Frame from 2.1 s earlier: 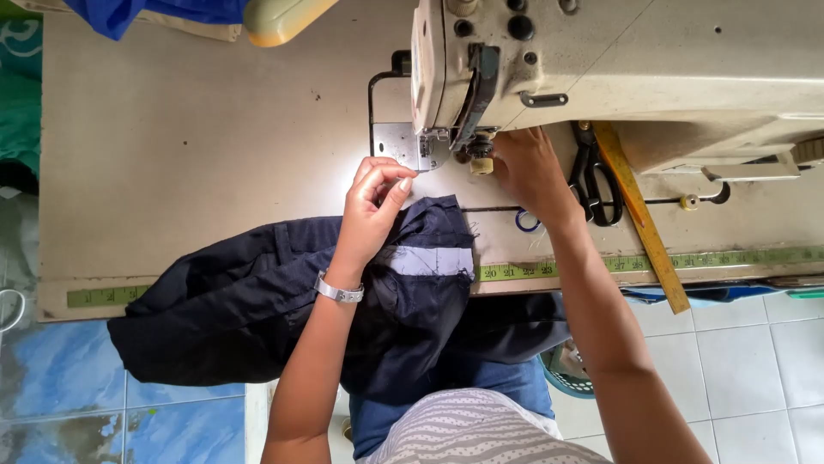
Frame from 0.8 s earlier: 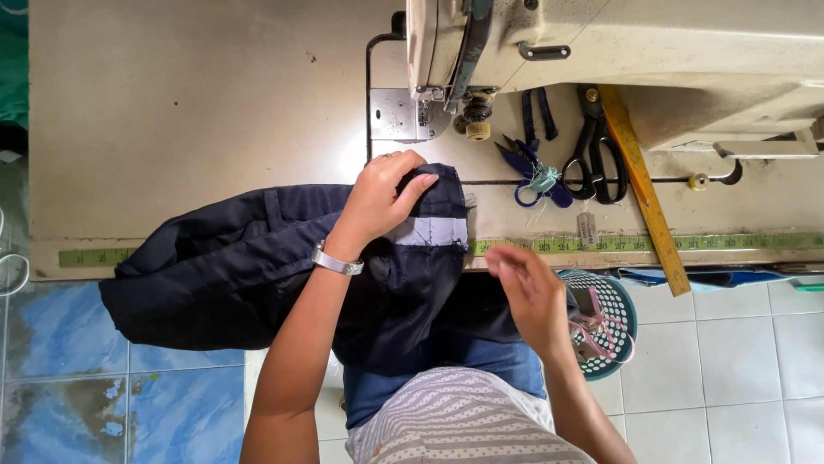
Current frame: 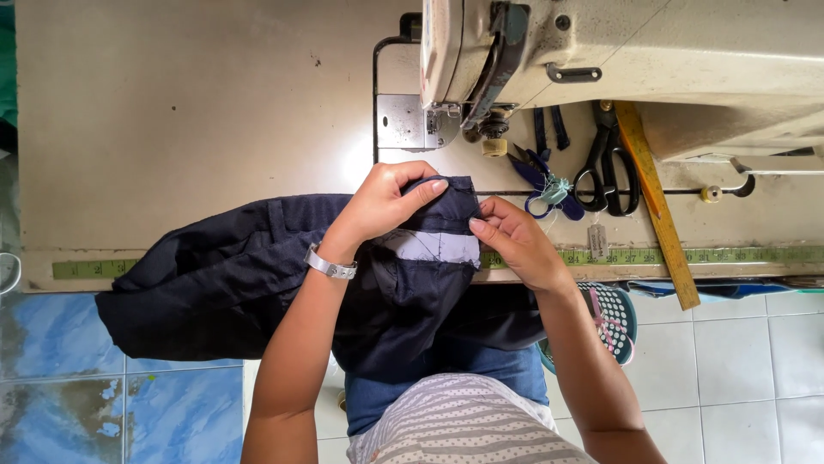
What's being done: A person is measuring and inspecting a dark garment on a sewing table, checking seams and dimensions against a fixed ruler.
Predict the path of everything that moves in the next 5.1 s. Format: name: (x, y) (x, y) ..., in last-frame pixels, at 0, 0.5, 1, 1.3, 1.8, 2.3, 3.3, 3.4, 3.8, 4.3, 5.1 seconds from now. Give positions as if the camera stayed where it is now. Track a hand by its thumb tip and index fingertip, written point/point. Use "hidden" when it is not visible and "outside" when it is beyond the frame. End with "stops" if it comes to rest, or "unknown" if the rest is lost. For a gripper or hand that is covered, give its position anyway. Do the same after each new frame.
dark navy garment: (303, 277) (300, 276) (322, 284) stops
yellow wooden ruler: (655, 204) (655, 204) (655, 204) (655, 204) (648, 216) (642, 211) (577, 239) (576, 235) (574, 230) (572, 231) (671, 217)
orange pencil: (640, 171) (640, 171) (640, 171) (640, 171) (636, 157) (656, 158) (637, 179) stops
left hand: (443, 182)/(443, 192) (452, 198)/(441, 197) (443, 236)/(443, 221) (441, 229)/(435, 223) (462, 208)/(430, 207) (460, 201)/(432, 207) (452, 200)/(455, 206) (451, 202)/(455, 205) (451, 199)/(454, 202) (453, 201)/(456, 207) (456, 212)/(459, 216)
right hand: (469, 220)/(465, 221) (473, 217)/(468, 216) (468, 214)/(473, 220) (623, 191)/(648, 177) (646, 202)/(651, 207) (677, 192)/(673, 194) (545, 243)/(553, 230) (544, 240)/(552, 227) (541, 234)/(547, 222) (544, 235)/(551, 219) (448, 270)/(457, 237)

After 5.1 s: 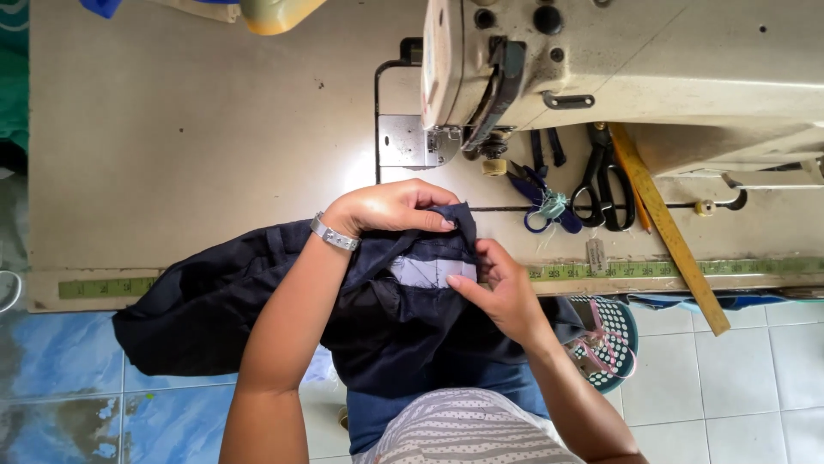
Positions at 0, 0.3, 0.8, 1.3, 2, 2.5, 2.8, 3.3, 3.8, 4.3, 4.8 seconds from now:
dark navy garment: (328, 299) (323, 298) (331, 302) (328, 306) (278, 352) (319, 274) (323, 267) (349, 290) (353, 297) (345, 299) (346, 295)
left hand: (457, 226)/(460, 229) (454, 228)/(459, 229) (453, 226)/(461, 217) (183, 354)/(82, 354) (46, 383)/(15, 366) (163, 198)/(113, 205) (279, 232)/(280, 212) (464, 249)/(446, 226) (447, 234)/(441, 229) (438, 233)/(434, 230) (434, 232)/(430, 230)
right hand: (450, 283)/(458, 250) (428, 273)/(437, 259) (435, 262)/(451, 265) (456, 250)/(448, 232) (547, 244)/(538, 229) (509, 220)/(503, 227) (520, 212)/(510, 217) (522, 216)/(509, 231) (550, 290)/(542, 280) (526, 276)/(536, 246) (515, 268)/(523, 238)

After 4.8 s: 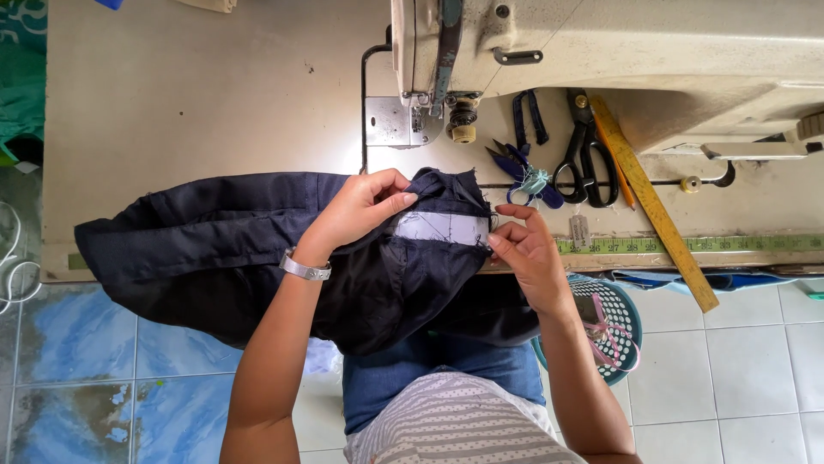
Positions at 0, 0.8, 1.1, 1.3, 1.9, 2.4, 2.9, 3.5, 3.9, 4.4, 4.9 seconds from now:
dark navy garment: (328, 262) (353, 281) (359, 312) (394, 307) (357, 244) (338, 227) (355, 230) (349, 239) stops
left hand: (411, 201)/(409, 200) (395, 216)/(410, 225) (368, 266)/(379, 283) (360, 381)/(367, 327) (291, 146)/(276, 136) (419, 184)/(375, 156) (355, 182)/(359, 177) (345, 176)/(362, 175) (358, 188)/(369, 182) (364, 203)/(378, 194) (378, 191)/(370, 198)
right hand: (492, 237)/(501, 209) (493, 271)/(477, 238) (445, 292)/(436, 234) (565, 270)/(569, 265) (451, 224)/(442, 214) (451, 193)/(436, 172) (468, 190)/(451, 172) (404, 207)/(400, 181) (401, 197)/(414, 202) (414, 194)/(422, 205) (411, 199)/(421, 210)

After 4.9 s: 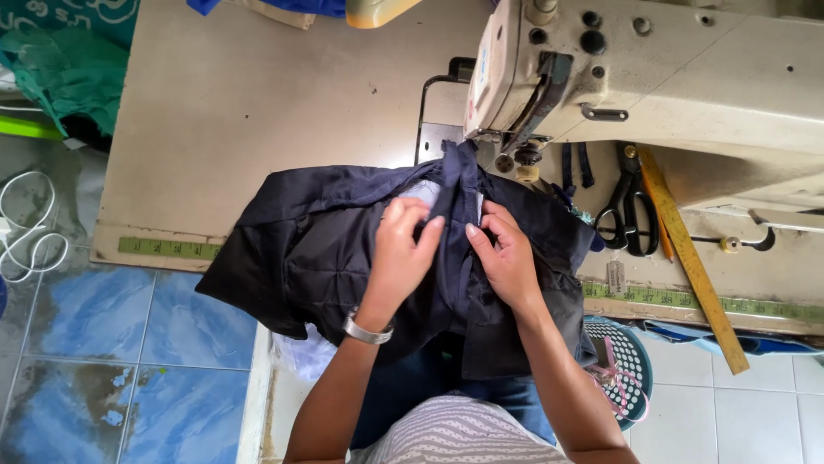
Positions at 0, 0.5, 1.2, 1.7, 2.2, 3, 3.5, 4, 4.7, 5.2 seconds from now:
left hand: (440, 218)/(430, 223) (415, 212)/(416, 219) (417, 212)/(414, 222) (417, 213)/(416, 222) (418, 214)/(416, 224) (462, 192)/(459, 190) (455, 206)/(444, 204) (436, 194)/(438, 201) (447, 198)/(448, 203) (444, 208)/(443, 206)
right hand: (469, 228)/(476, 239) (474, 226)/(483, 237) (474, 225)/(483, 238) (475, 226)/(484, 239) (474, 226)/(483, 239) (471, 220)/(487, 199) (483, 195)/(475, 200) (479, 203)/(473, 204) stops

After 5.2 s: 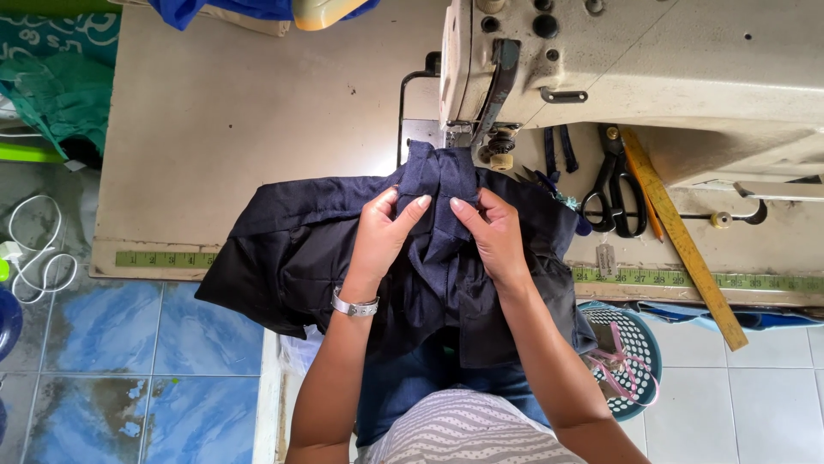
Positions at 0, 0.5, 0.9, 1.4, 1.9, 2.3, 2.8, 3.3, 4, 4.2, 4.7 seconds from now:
dark navy garment: (399, 264) (398, 265) (401, 265) (419, 286) (457, 344) (459, 386) (544, 407) (391, 302) (377, 283) (384, 281) (382, 299)
left hand: (422, 203)/(423, 201) (417, 198)/(423, 194) (404, 204)/(415, 193) (328, 258)/(321, 255) (487, 453)/(474, 444) (420, 317)/(418, 245) (356, 340)/(382, 317) (313, 194)/(297, 202) (327, 175)/(313, 178) (310, 185)/(289, 185) (423, 229)/(421, 206)
right hand: (454, 201)/(452, 197) (469, 201)/(461, 204) (477, 199)/(467, 202) (472, 267)/(488, 236) (484, 410)/(487, 320) outside (739, 423)/(738, 393) (520, 196)/(516, 183) (474, 273)/(473, 251) (507, 232)/(497, 233) (484, 239)/(474, 223)

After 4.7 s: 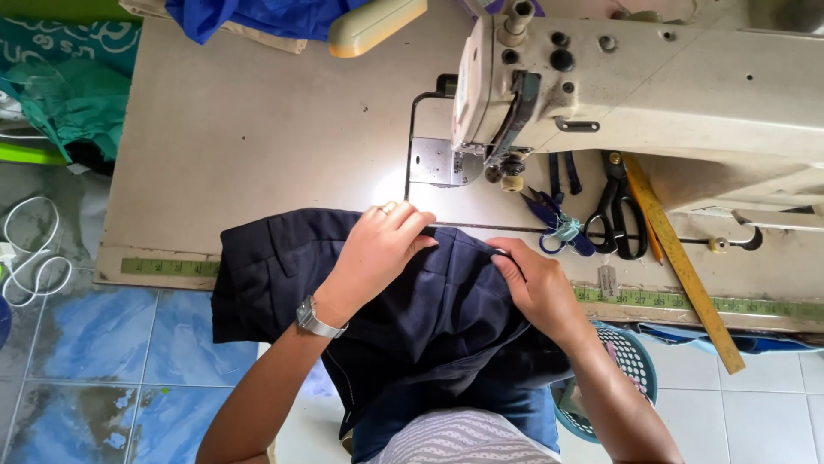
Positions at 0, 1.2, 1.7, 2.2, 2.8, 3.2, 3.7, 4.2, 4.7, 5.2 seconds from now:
dark navy garment: (393, 309) (426, 349) (418, 347) (494, 366) (482, 343) (482, 343) (478, 359) (467, 371) stops
left hand: (435, 242)/(433, 219) (453, 317)/(442, 310) (381, 337)/(354, 372) (578, 397)/(558, 349) (490, 297)/(456, 224) (432, 274)/(452, 256) (455, 268)/(468, 255) (454, 309)/(464, 281) (418, 318)/(445, 295) (468, 341)/(461, 307)
right hand: (495, 253)/(485, 238) (477, 337)/(477, 315) (424, 407)/(402, 388) outside/(615, 396) (524, 293)/(541, 297) (532, 310)/(547, 316) (542, 401)/(558, 360) (474, 348)/(480, 318) (498, 281)/(494, 283) (503, 300)/(505, 292)

